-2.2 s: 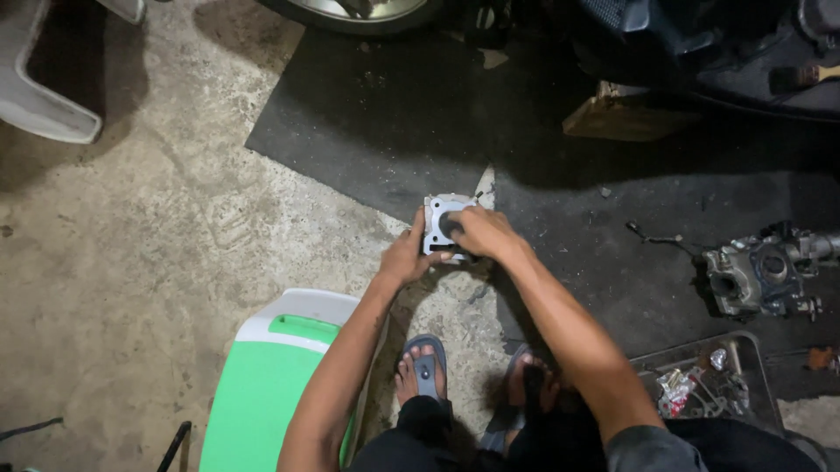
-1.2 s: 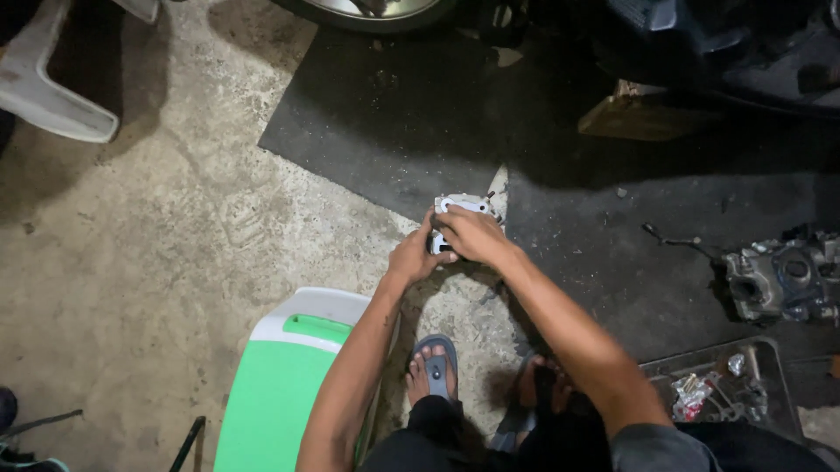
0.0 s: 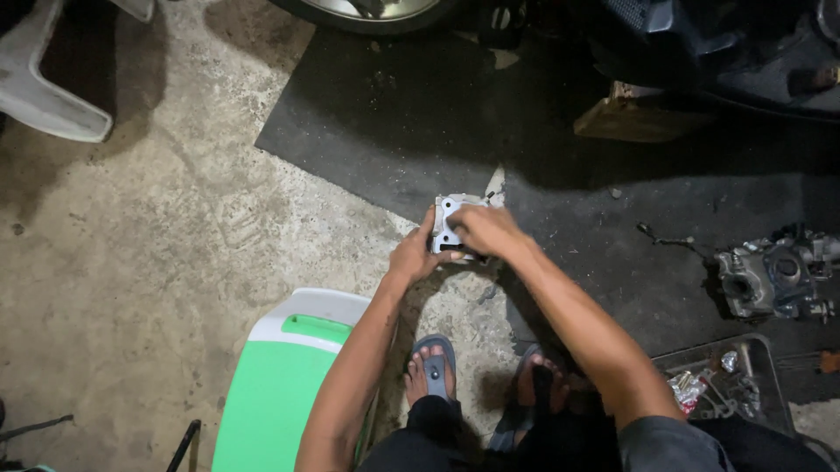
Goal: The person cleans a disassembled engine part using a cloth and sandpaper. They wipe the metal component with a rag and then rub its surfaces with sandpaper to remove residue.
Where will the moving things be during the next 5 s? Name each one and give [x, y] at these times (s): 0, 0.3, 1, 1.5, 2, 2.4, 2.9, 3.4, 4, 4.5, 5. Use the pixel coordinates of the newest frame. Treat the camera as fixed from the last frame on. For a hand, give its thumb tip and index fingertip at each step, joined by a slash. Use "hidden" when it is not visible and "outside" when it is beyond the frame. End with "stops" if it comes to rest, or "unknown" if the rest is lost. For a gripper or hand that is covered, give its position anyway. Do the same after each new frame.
dark folded sandpaper: [453, 224] [453, 203] [463, 205] [460, 236] [471, 214] [464, 228] [447, 232] [443, 230] [458, 229] [478, 212] [479, 231]
right hand: [462, 232]/[456, 227] [457, 213]/[454, 206] [469, 224]/[464, 203] [471, 247]/[462, 235] [479, 228]/[475, 212] [471, 244]/[467, 231] [462, 245]/[452, 232] [459, 242]/[451, 236] [475, 241]/[463, 234] [489, 235]/[481, 221] [497, 239]/[488, 237]

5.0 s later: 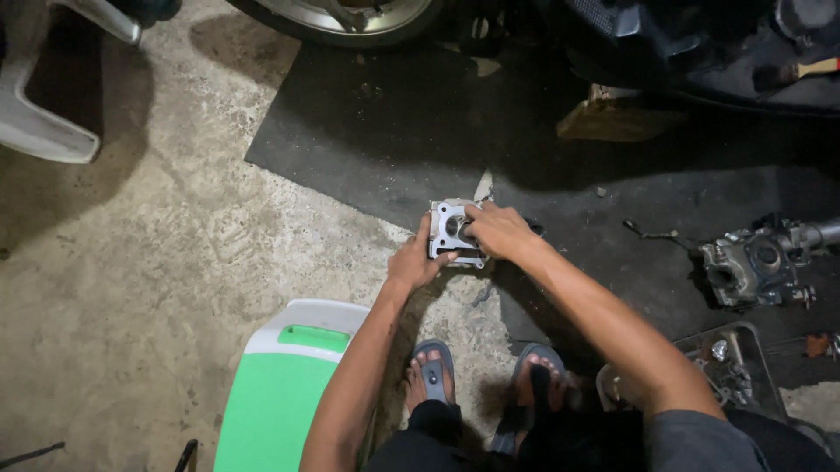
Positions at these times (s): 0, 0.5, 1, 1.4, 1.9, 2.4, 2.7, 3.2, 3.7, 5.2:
dark folded sandpaper: [466, 232] [458, 234] [457, 229] [488, 211] [469, 228] [441, 210] [478, 205] [457, 205] [455, 204] [459, 214]
right hand: [485, 239]/[476, 237] [469, 243]/[459, 235] [463, 240]/[460, 240] [493, 229]/[491, 228] [477, 244]/[471, 234] [460, 232]/[442, 215] [492, 219]/[480, 214] [474, 223]/[459, 211] [466, 215]/[458, 207] [473, 230]/[462, 223]

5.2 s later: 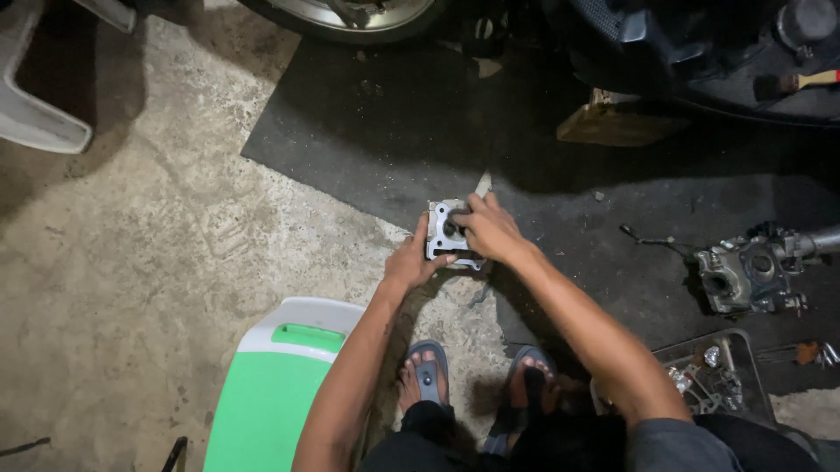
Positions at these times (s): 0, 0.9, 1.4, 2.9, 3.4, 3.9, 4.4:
dark folded sandpaper: [458, 216] [475, 227] [450, 210] [439, 229] [449, 223] [453, 211] [446, 215]
left hand: [452, 254]/[424, 216] [455, 258]/[425, 215] [450, 272]/[424, 215] stops
right hand: [471, 232]/[461, 225] [489, 243]/[480, 237] [458, 227]/[447, 209] [460, 245]/[443, 236] [466, 239]/[448, 230] [472, 234]/[454, 218] [463, 225]/[453, 223]

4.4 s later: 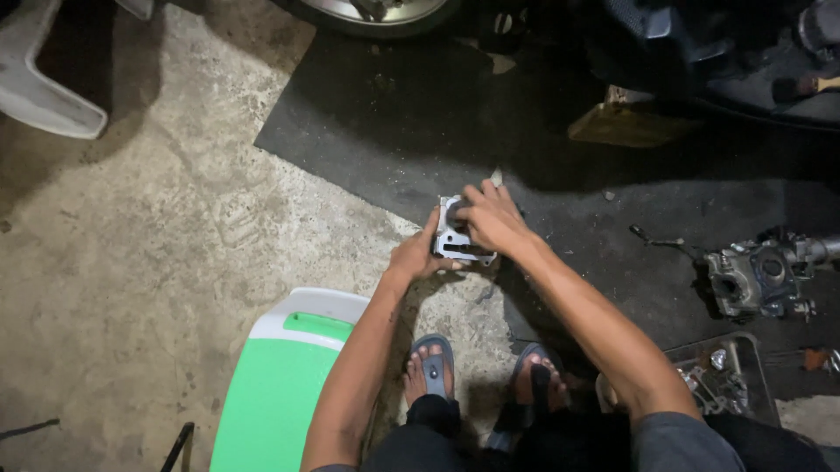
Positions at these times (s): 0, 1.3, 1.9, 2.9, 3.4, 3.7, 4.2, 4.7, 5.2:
dark folded sandpaper: [458, 212] [473, 214] [483, 230] [459, 223] [448, 220] [449, 205] [454, 214] [452, 228] [487, 200]
right hand: [475, 223]/[464, 220] [491, 227]/[485, 221] [501, 246]/[495, 237] [476, 245]/[465, 235] [468, 243]/[456, 232] [462, 221]/[455, 216] [469, 227]/[459, 222] [471, 242]/[459, 239] [497, 225]/[493, 213]

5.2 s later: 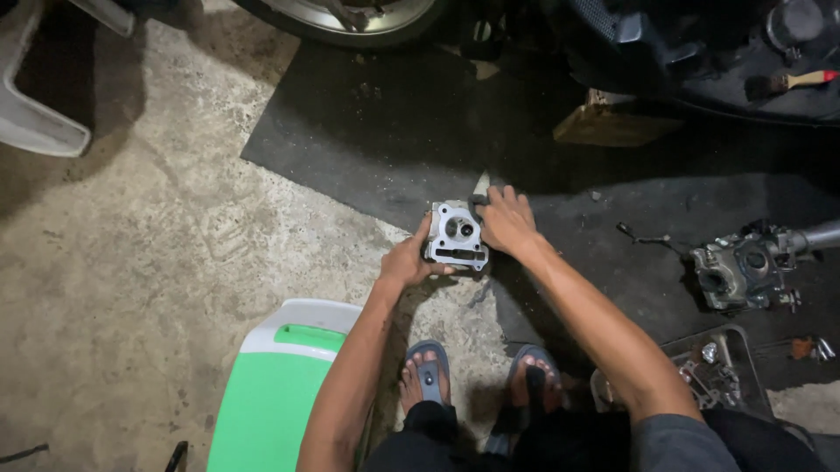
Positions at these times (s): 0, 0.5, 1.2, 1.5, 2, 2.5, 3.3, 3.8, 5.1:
dark folded sandpaper: [478, 203] [458, 207] [483, 209] [488, 235] [482, 219] [485, 218] [478, 235] [477, 237] [439, 241]
right hand: [488, 228]/[484, 216] [466, 225]/[457, 211] [490, 234]/[483, 221] [500, 257]/[483, 245] [493, 247]/[480, 231] [500, 242]/[484, 224] [490, 248]/[482, 241] [490, 254]/[478, 247] [444, 248]/[442, 238]

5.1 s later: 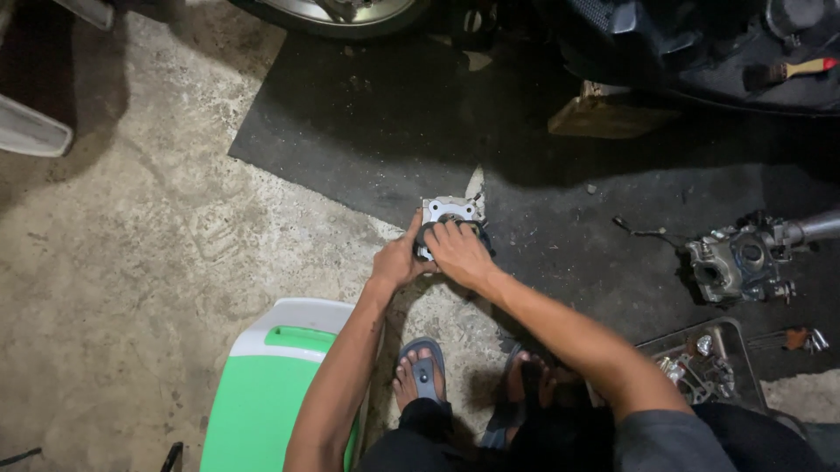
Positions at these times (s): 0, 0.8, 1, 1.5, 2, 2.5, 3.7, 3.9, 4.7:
dark folded sandpaper: [430, 235] [422, 241] [422, 242] [432, 240] [419, 238] [421, 235] [427, 237] [429, 235] [445, 227]
right hand: [435, 241]/[433, 232] [425, 263]/[427, 241] [435, 266]/[431, 242] [424, 267]/[438, 238] [420, 251]/[423, 237] [426, 244]/[422, 234] [428, 240]/[430, 236] [426, 242]/[427, 233] [441, 241]/[445, 228]

